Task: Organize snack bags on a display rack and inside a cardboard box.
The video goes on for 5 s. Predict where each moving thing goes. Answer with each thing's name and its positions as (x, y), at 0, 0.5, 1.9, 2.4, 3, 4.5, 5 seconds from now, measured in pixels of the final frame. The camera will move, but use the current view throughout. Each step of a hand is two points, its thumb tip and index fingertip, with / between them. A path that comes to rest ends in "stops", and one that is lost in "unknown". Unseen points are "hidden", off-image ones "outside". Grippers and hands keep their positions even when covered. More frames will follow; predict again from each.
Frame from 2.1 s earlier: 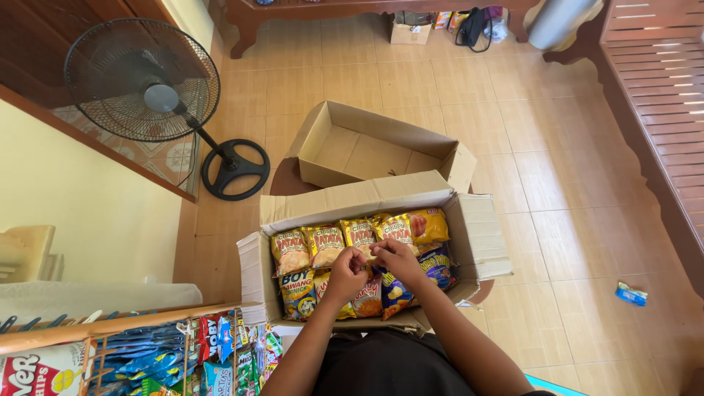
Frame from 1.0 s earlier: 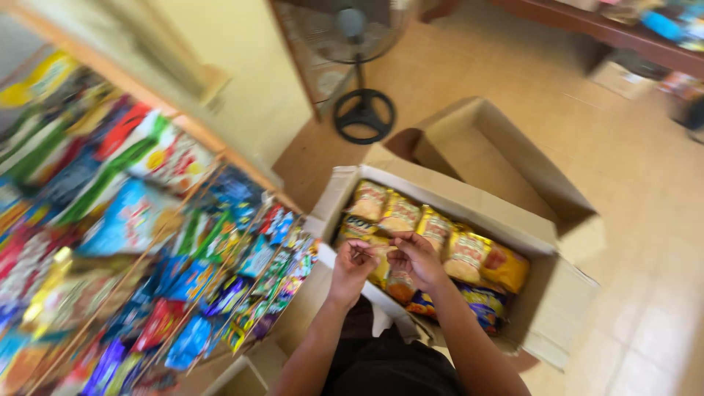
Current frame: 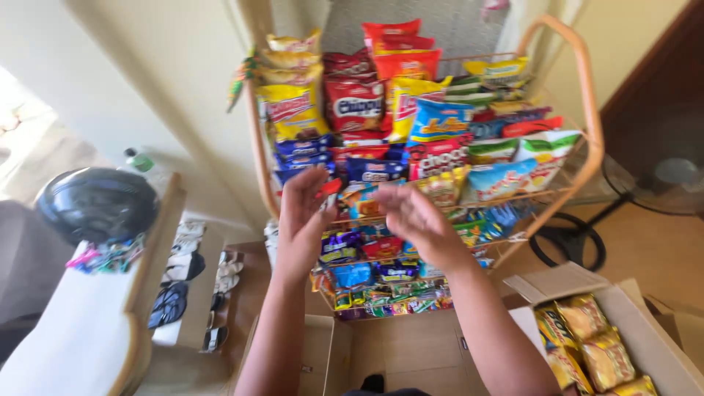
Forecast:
yellow Loaded snack bag: (292, 111) (308, 110) (473, 214) outside outside outside outside
left hand: (331, 207)/(317, 171) (324, 135)/(296, 115) (451, 203)/(453, 208) (695, 372)/(680, 374) outside outside outside
right hand: (388, 224)/(379, 199) (328, 124)/(339, 101) (473, 220)/(502, 205) outside outside outside outside

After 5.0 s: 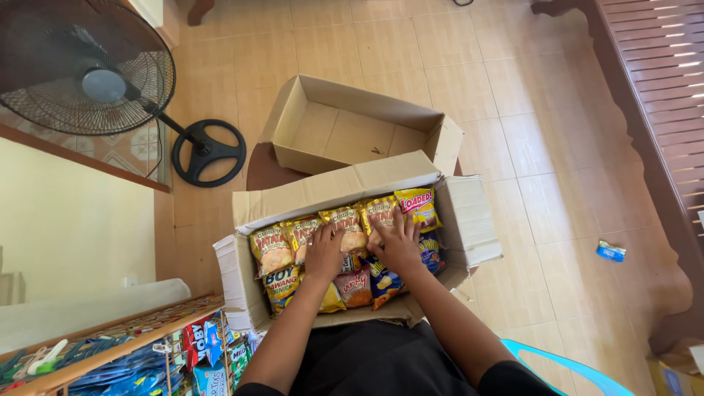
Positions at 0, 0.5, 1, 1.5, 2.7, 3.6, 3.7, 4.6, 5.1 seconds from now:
left hand: (345, 257)/(343, 230) (336, 259)/(331, 238) (324, 254)/(305, 231) (325, 252)/(304, 229) (374, 267)/(359, 246) outside/(250, 393) outside outside outside
right hand: (369, 249)/(372, 219) (368, 250)/(371, 220) (355, 253)/(361, 218) (365, 256)/(374, 217) (382, 247)/(374, 244) (276, 366)/(269, 368) outside outside outside

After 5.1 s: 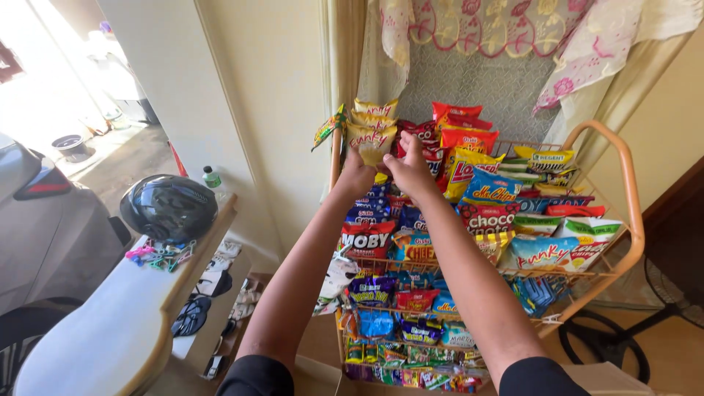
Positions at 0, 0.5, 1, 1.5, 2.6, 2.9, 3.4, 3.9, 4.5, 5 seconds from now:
pale yellow Funky snack bag: (371, 144) (376, 136) (382, 146) (374, 177) outside outside outside outside outside outside
left hand: (373, 165)/(365, 146) (375, 155)/(361, 134) (367, 153)/(345, 134) (354, 172)/(353, 165) outside outside outside outside outside outside
right hand: (388, 156)/(402, 134) (392, 146)/(395, 128) (394, 151)/(412, 116) (394, 178)/(395, 164) outside outside outside outside outside outside

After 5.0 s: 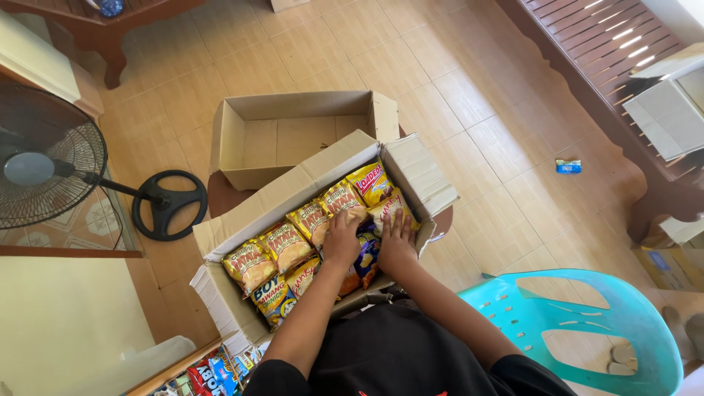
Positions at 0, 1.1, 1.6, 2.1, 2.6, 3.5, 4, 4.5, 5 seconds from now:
left hand: (351, 237)/(359, 218) (364, 241)/(362, 231) (342, 229)/(337, 225) (302, 231)/(296, 223) (228, 335)/(210, 326) outside outside outside outside
right hand: (378, 245)/(388, 214) (369, 240)/(371, 233) (372, 226)/(368, 222) (324, 215)/(315, 204) (246, 296)/(226, 285) outside unknown

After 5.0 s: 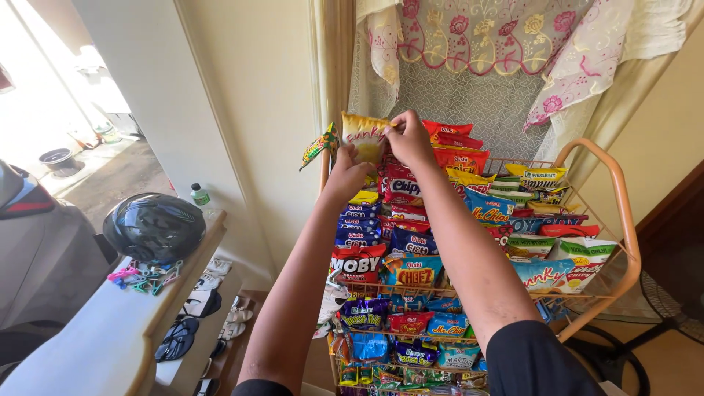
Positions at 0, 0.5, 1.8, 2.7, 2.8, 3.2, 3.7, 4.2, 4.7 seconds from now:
pale yellow Funky snack bag: (366, 142) (370, 193) (369, 367) outside outside outside outside outside outside
left hand: (370, 165)/(354, 145) (355, 173)/(343, 152) (361, 336)/(375, 343) outside outside outside outside outside outside
right hand: (384, 129)/(394, 124) (401, 165)/(404, 156) (403, 365)/(412, 343) outside outside outside outside outside outside

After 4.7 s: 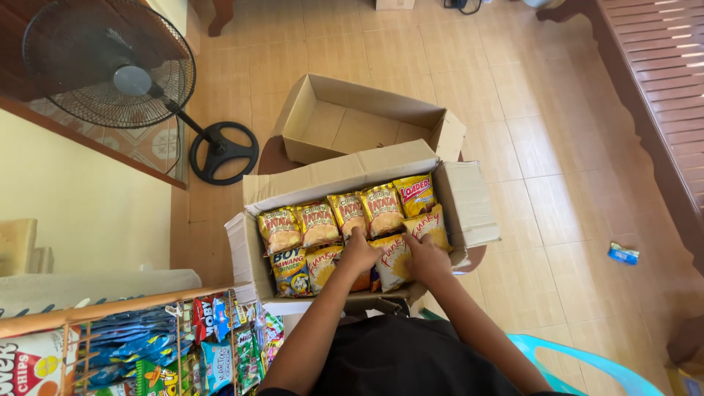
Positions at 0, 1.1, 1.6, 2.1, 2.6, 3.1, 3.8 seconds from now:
left hand: (385, 248)/(363, 234) (365, 245)/(350, 225) (276, 348)/(242, 335) outside outside outside outside
right hand: (408, 264)/(405, 238) (383, 247)/(382, 218) (284, 367)/(258, 333) outside outside outside outside

